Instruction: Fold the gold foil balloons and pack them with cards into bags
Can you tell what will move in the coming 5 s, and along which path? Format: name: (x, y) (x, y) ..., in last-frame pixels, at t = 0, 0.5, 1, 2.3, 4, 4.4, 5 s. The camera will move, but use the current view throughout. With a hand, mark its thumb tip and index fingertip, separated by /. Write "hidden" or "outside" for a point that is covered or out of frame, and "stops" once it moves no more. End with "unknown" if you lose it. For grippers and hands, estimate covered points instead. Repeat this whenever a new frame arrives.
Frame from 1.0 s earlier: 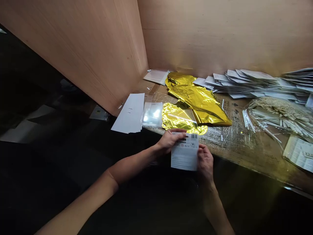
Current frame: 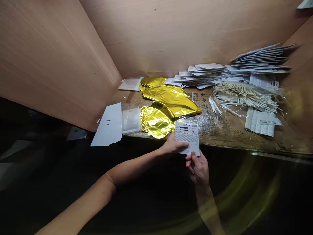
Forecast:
white printed barcode card: (187, 138) (197, 139) (198, 131) (198, 134) hidden hidden hidden
clear plastic bag: (187, 133) (196, 133) (198, 129) (198, 134) hidden hidden hidden
gold foil balloon: (174, 100) (174, 100) (174, 100) (174, 100) (169, 109) (175, 128) (182, 101)
left hand: (192, 145)/(189, 136) (195, 152)/(200, 145) (196, 143)/(198, 140) (191, 142)/(193, 144) (142, 124)/(150, 113) (165, 122)/(171, 113) (167, 86)/(171, 84)
right hand: (192, 150)/(192, 152) (201, 147)/(199, 154) (204, 143)/(204, 152) (199, 152)/(200, 150) (182, 103)/(184, 108) (182, 116)/(186, 113) (188, 91)/(190, 95)

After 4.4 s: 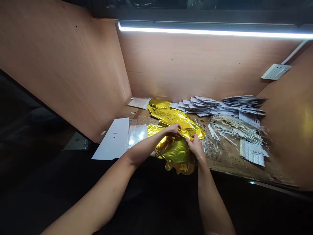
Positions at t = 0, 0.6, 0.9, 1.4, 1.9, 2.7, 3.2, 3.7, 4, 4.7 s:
gold foil balloon: (180, 149) (189, 125) (190, 132) (179, 152) (182, 151) (178, 155) (178, 174) (171, 170) (169, 173) (164, 156)
white printed barcode card: (113, 138) (113, 138) (113, 138) (113, 138) (113, 138) (113, 138) (113, 138) (113, 138) (113, 138) (101, 132)
left hand: (177, 142)/(182, 134) (181, 112)/(184, 111) (181, 117)/(182, 119) (171, 164)/(173, 163) (178, 156)/(180, 148) (176, 155)/(175, 158) (169, 159)/(172, 162) (163, 161)/(165, 162) (159, 165)/(164, 167) (98, 133)/(96, 134)
right hand: (187, 138)/(190, 136) (197, 119)/(199, 122) (195, 124)/(195, 123) (182, 167)/(177, 167) (186, 150)/(186, 150) (180, 154)/(183, 160) (180, 155)/(181, 158) (172, 162)/(171, 164) (166, 163)/(167, 166) (160, 157)/(159, 153)

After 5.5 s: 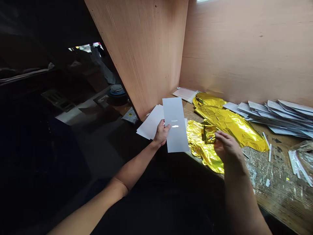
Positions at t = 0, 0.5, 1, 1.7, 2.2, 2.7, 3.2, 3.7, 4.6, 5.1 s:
gold foil balloon: (210, 134) (204, 159) hidden hidden hidden hidden hidden hidden hidden hidden
white printed barcode card: (175, 125) (205, 144) (215, 184) (217, 153) (211, 151) (209, 163) (222, 172) (208, 182) (220, 180) (227, 187)
clear plastic bag: hidden hidden hidden (177, 126) (177, 126) (177, 126) (176, 127) (187, 127) (232, 155) (240, 164)
thin white straw: (270, 152) (270, 152) (270, 152) (271, 138) (233, 155) hidden hidden hidden hidden hidden
left hand: (174, 123)/(169, 120) (201, 146)/(201, 139) (216, 174)/(207, 168) (217, 146)/(212, 141) (211, 143)/(207, 140) (213, 154)/(208, 149) (197, 132)/(190, 126) (205, 127)/(199, 130) (225, 166)/(217, 155) (233, 174)/(226, 168)
right hand: (210, 132)/(210, 133) (210, 152)/(209, 154) (220, 168)/(216, 172) (259, 143)/(257, 148) (229, 157)/(232, 166) (225, 163)/(226, 170) (231, 173)/(226, 165) (218, 174)/(208, 171) (231, 183)/(225, 184) (239, 188)/(235, 179)

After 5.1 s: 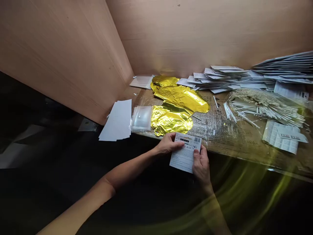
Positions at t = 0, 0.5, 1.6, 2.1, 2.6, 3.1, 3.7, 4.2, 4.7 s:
white printed barcode card: (185, 153) (190, 147) (205, 146) (208, 148) (207, 145) (209, 131) (209, 130) (205, 137) hidden
clear plastic bag: (188, 131) (190, 137) (206, 139) (209, 143) (208, 141) (209, 129) (208, 130) (205, 136) hidden
left hand: (186, 141)/(184, 137) (192, 135)/(192, 134) (199, 149)/(203, 140) (200, 162)/(209, 149) (203, 157)/(209, 150) (203, 135)/(207, 135) (201, 137)/(205, 138) (197, 145)/(201, 146) (185, 141)/(189, 142)
right hand: (195, 148)/(194, 142) (194, 154)/(192, 154) (207, 156)/(206, 162) (208, 154)/(205, 160) (207, 155)/(201, 159) (209, 145)/(203, 141) (221, 147)/(217, 148) (209, 148)/(213, 153) unknown

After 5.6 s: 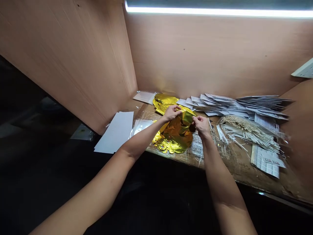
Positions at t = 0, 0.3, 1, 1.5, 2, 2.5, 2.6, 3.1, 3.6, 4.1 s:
gold foil balloon: (179, 129) (177, 126) (191, 124) (192, 135) (181, 150) (178, 149) (177, 147) (177, 155) (175, 157) (173, 180)
right hand: (192, 115)/(194, 121) (188, 110)/(191, 117) (201, 111)/(204, 113) (199, 158)/(196, 154) (187, 164)/(188, 157) (184, 150)/(183, 154) (183, 147)/(184, 151) (181, 159)/(180, 160) (178, 157)/(180, 163) (176, 163)/(175, 165)

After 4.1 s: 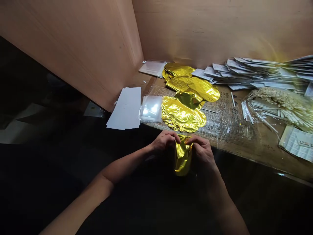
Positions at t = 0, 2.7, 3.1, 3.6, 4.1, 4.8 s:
white printed barcode card: (126, 108) (187, 154) (178, 130) (177, 126) (180, 135) (180, 141)
clear plastic bag: (151, 108) (151, 108) (151, 108) (151, 108) (151, 108) (145, 98)
thin white straw: (210, 111) (210, 111) (210, 111) (208, 123) hidden hidden
left hand: (178, 142)/(180, 143) (178, 135)/(173, 138) (178, 118)/(176, 119) (177, 118)/(176, 116) (182, 127)/(182, 124) (139, 93)/(139, 97)
right hand: (189, 141)/(188, 142) (177, 139)/(182, 142) (186, 126)/(189, 130) (205, 120)/(209, 126) (194, 126)/(195, 131) (186, 135)/(182, 138)

